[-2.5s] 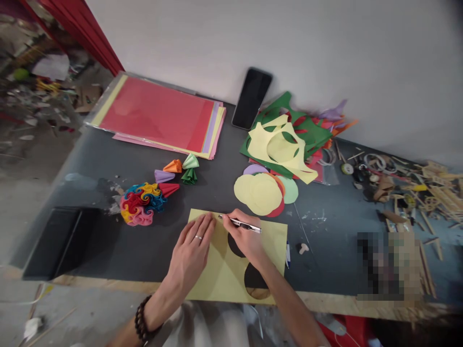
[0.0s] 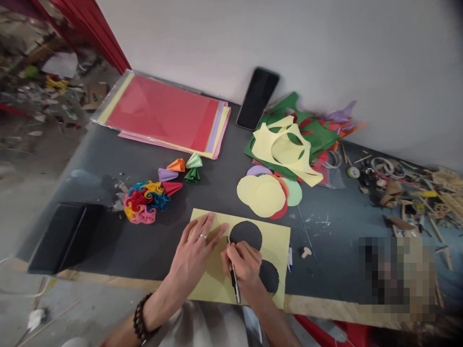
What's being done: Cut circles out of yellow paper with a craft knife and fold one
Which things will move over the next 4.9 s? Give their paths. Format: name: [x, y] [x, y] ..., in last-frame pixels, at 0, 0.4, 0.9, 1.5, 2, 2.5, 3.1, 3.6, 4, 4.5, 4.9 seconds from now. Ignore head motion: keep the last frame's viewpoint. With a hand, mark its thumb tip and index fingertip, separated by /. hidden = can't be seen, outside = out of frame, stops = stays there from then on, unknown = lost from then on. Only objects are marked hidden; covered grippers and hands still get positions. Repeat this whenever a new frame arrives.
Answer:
yellow paper sheet with round holes: [231, 259] [231, 259] [226, 268] [223, 268] [219, 270] [243, 228] [240, 222] stops
craft knife: [234, 273] [229, 277] [270, 291] [269, 297] [262, 295] [268, 265] [265, 241] [251, 236] [249, 240] [253, 247] [255, 243]
left hand: [211, 242]/[226, 224] [208, 242]/[226, 225] [190, 253]/[214, 232] [184, 256]/[209, 235] [185, 259]/[207, 243] [206, 257]/[216, 237] [212, 256]/[221, 238] [207, 256]/[224, 235] [208, 254]/[223, 235] [207, 254]/[224, 236] [208, 254]/[228, 237]
right hand: [231, 247]/[230, 262] [229, 251]/[227, 265] [256, 254]/[254, 243] [260, 271]/[263, 281] [258, 270]/[254, 275] [255, 249]/[254, 256] [240, 232]/[232, 230] [231, 231]/[226, 230] [231, 233]/[224, 231] [235, 237]/[229, 233] [238, 238]/[235, 228]

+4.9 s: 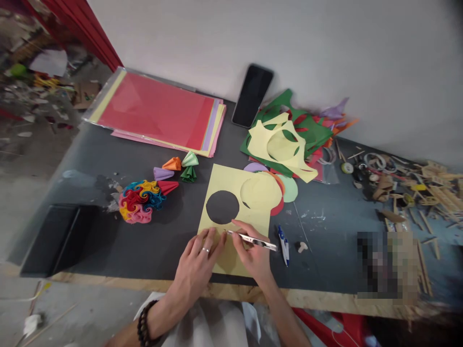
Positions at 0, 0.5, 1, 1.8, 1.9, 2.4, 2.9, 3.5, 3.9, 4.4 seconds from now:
craft knife: [252, 240] [250, 242] [249, 246] [253, 253] [254, 254] [253, 268] [251, 280] [240, 293] [239, 296] [230, 299]
left hand: [205, 252]/[226, 234] [205, 252]/[224, 235] [205, 251]/[226, 234] [204, 252]/[228, 234] [204, 252]/[228, 233] [208, 253]/[228, 236] [208, 258]/[231, 239] [211, 261]/[235, 247] stops
right hand: [235, 235]/[233, 226] [235, 236]/[232, 234] [236, 241]/[233, 237] [239, 245]/[236, 243] [239, 246]/[237, 244] [241, 252]/[239, 254] [240, 260]/[238, 263] [237, 265]/[231, 273] [237, 268]/[233, 281] [233, 270]/[230, 285]

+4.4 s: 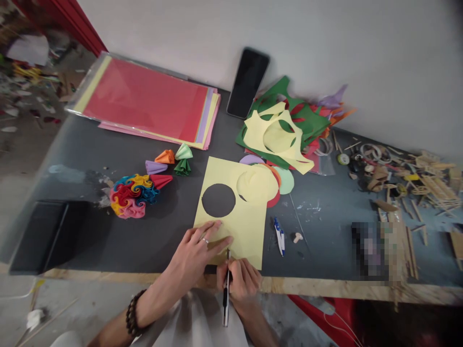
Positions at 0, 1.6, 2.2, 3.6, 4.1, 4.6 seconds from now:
yellow paper sheet with round holes: [232, 212] [223, 220] [219, 224] [196, 245] [196, 240] [193, 239]
craft knife: [226, 289] [274, 277] [273, 269] [288, 266] [284, 262] [267, 253]
left hand: [210, 253]/[231, 239] [221, 275]/[232, 257] [219, 269]/[233, 250] [225, 267]/[235, 250] [223, 261]/[238, 245] [224, 260]/[238, 243]
right hand: [229, 261]/[226, 276] [263, 250]/[268, 258] [260, 242]/[265, 247] [280, 244]/[277, 224] [264, 244]/[261, 232] [250, 244]/[247, 239]

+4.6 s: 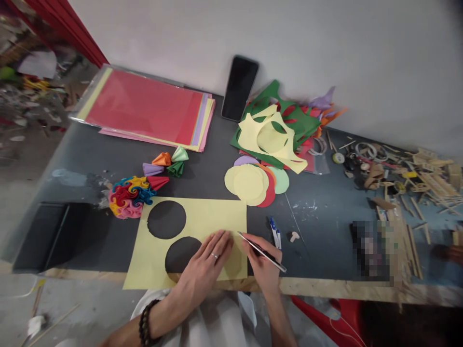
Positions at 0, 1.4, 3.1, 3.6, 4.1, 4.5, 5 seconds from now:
craft knife: [262, 252] [260, 255] [264, 279] [261, 289] [255, 281] [251, 275] [253, 273]
left hand: [220, 259]/[233, 242] [223, 255]/[233, 240] [223, 262]/[243, 244] [227, 264]/[241, 245] [231, 262]/[242, 243] [224, 254]/[234, 236] [225, 253]/[234, 237]
right hand: [245, 242]/[242, 238] [245, 246]/[240, 241] [251, 265]/[249, 258] [250, 272]/[251, 266] unknown

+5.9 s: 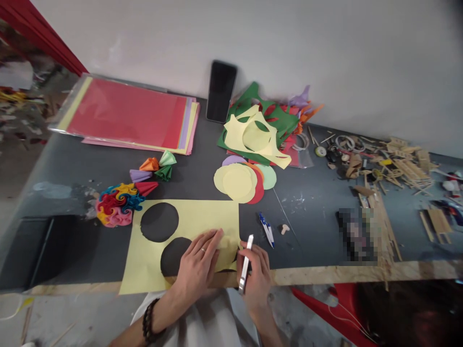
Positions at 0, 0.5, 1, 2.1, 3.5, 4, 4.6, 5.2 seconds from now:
yellow paper sheet with round holes: [184, 242] [184, 242] [190, 256] [190, 264] [190, 260] stops
craft knife: [246, 264] [257, 267] [279, 219] [257, 235] [231, 222] [235, 222] [236, 224] [238, 227]
yellow paper circle: [226, 254] [229, 252] [253, 199] [241, 184] stops
left hand: [214, 251]/[223, 230] [213, 252]/[221, 230] [211, 273]/[231, 254] [204, 255]/[213, 236] [207, 251]/[213, 230] [207, 250]/[214, 228] stops
right hand: [243, 255]/[238, 251] [239, 254]/[246, 256] [261, 209]/[270, 209] [246, 229]/[239, 221] [216, 221]/[213, 221] [220, 223]/[217, 222] [223, 224]/[219, 224] [224, 225]/[219, 224]

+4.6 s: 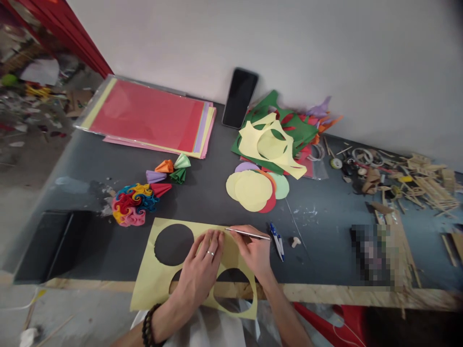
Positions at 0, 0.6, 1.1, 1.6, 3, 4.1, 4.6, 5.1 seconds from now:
yellow paper sheet with round holes: [199, 266] [199, 266] [199, 266] [199, 266] [199, 266] [199, 266] [199, 266] [200, 275]
craft knife: [248, 233] [250, 236] [251, 238] [253, 238] [257, 262] [253, 281] [245, 298] [247, 264]
left hand: [215, 257]/[224, 235] [218, 256]/[227, 233] [219, 256]/[227, 233] [217, 255]/[226, 234] [212, 259]/[233, 238] [216, 262]/[235, 243] [214, 260]/[235, 243] [214, 266]/[227, 249]
right hand: [234, 232]/[230, 231] [235, 233]/[230, 232] [236, 234]/[231, 232] [238, 233]/[234, 232] [243, 246]/[244, 258] [242, 259]/[245, 270] [241, 267]/[239, 281] [243, 250]/[242, 233]

